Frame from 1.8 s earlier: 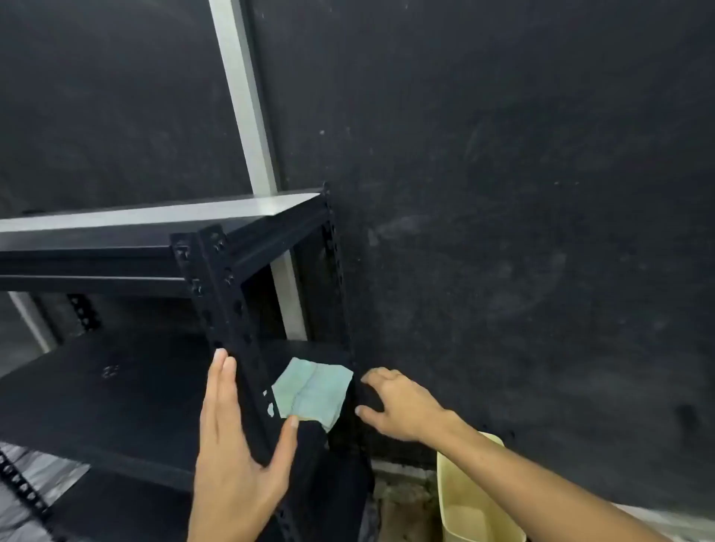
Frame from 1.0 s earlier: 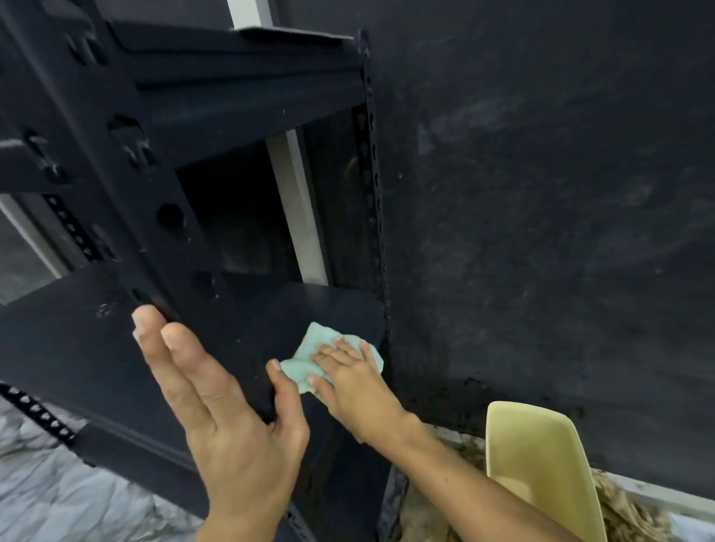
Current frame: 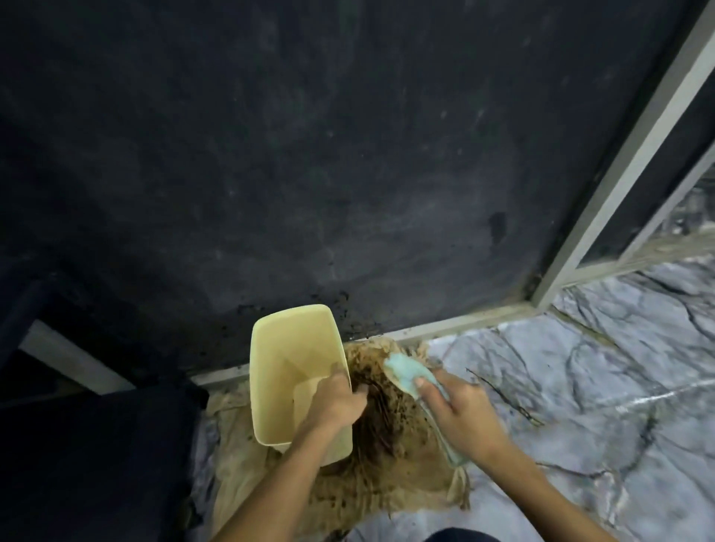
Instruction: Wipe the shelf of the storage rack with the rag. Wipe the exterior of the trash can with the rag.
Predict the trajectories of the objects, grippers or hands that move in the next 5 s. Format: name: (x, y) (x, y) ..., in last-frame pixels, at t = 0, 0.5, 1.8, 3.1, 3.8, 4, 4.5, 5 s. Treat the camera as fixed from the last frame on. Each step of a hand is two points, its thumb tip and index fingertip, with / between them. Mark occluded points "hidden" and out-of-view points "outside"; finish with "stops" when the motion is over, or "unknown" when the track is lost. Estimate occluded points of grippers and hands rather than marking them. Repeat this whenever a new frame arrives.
light blue rag: (418, 389) (407, 385) (326, 394) (334, 364) (332, 396) (357, 395) (339, 367) (320, 365)
pale yellow plastic trash can: (299, 382) (315, 394) (299, 410) (301, 406) (301, 408) (300, 390) (306, 403) (313, 412)
left hand: (363, 386)/(346, 377) (322, 417)/(330, 395) (297, 443)/(297, 416) (305, 444)/(307, 414) (314, 411)/(309, 395) (282, 320)/(295, 339) (276, 369)/(293, 374) (294, 386)/(289, 384)
right hand: (419, 377)/(418, 386) (418, 370)/(394, 373) (322, 416)/(316, 385) (319, 356)/(323, 339) (327, 430)/(323, 395) (361, 420)/(357, 394) (339, 386)/(330, 357) (291, 362)/(287, 342)

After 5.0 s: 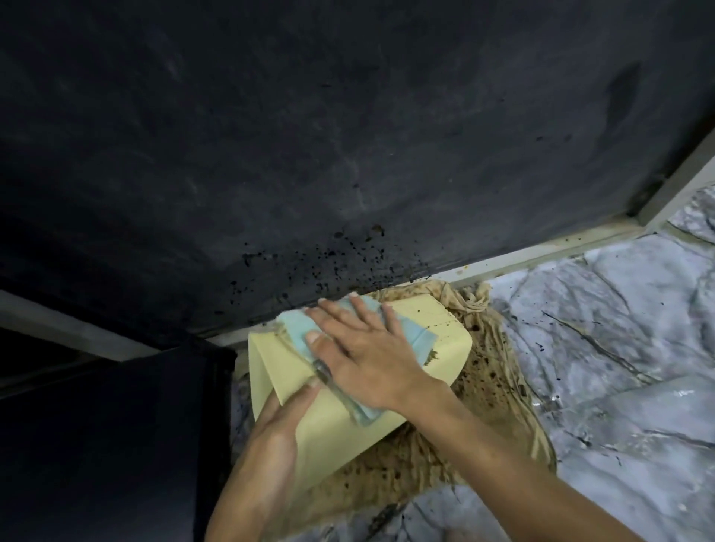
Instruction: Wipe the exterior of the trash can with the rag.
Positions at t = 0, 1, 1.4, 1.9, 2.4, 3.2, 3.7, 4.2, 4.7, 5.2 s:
light blue rag: (349, 349) (420, 332) (425, 339) (418, 337) (479, 349) (409, 379) (386, 352) (379, 361) (396, 366) (429, 379)
pale yellow plastic trash can: (349, 391) (340, 388) (336, 393) (333, 397) (351, 398) (333, 397) (325, 405) (324, 412) (329, 406) (338, 407)
left hand: (317, 366)/(312, 356) (324, 404)/(320, 373) (326, 415)/(317, 387) (293, 370)/(308, 369) (312, 389)/(311, 392) (328, 428)/(331, 394) (321, 442)/(324, 410) (314, 457)/(317, 424) (325, 418)/(328, 397) (288, 302)/(281, 323)
right hand: (311, 330)/(304, 301) (389, 310)/(389, 288) (399, 326)/(396, 298) (392, 339)/(388, 304) (486, 319)/(478, 343) (398, 351)/(395, 326) (365, 330)/(362, 306) (353, 353)/(355, 319) (375, 360)/(368, 328) (430, 365)/(429, 335)

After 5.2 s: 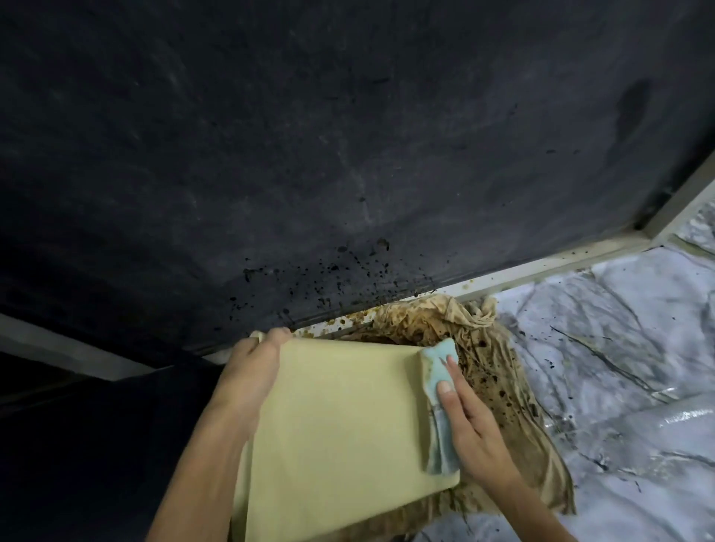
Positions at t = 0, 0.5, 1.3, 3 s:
light blue rag: (440, 402) (407, 392) (451, 376) (493, 325)
pale yellow plastic trash can: (344, 434) (367, 424) (360, 418) (334, 385)
left hand: (292, 321)/(284, 342) (341, 424)/(329, 395) (317, 429)/(317, 396) (323, 462)/(391, 440)
right hand: (440, 387)/(439, 355) (384, 365)/(357, 339) (429, 349)/(425, 321) (498, 306)/(471, 276)

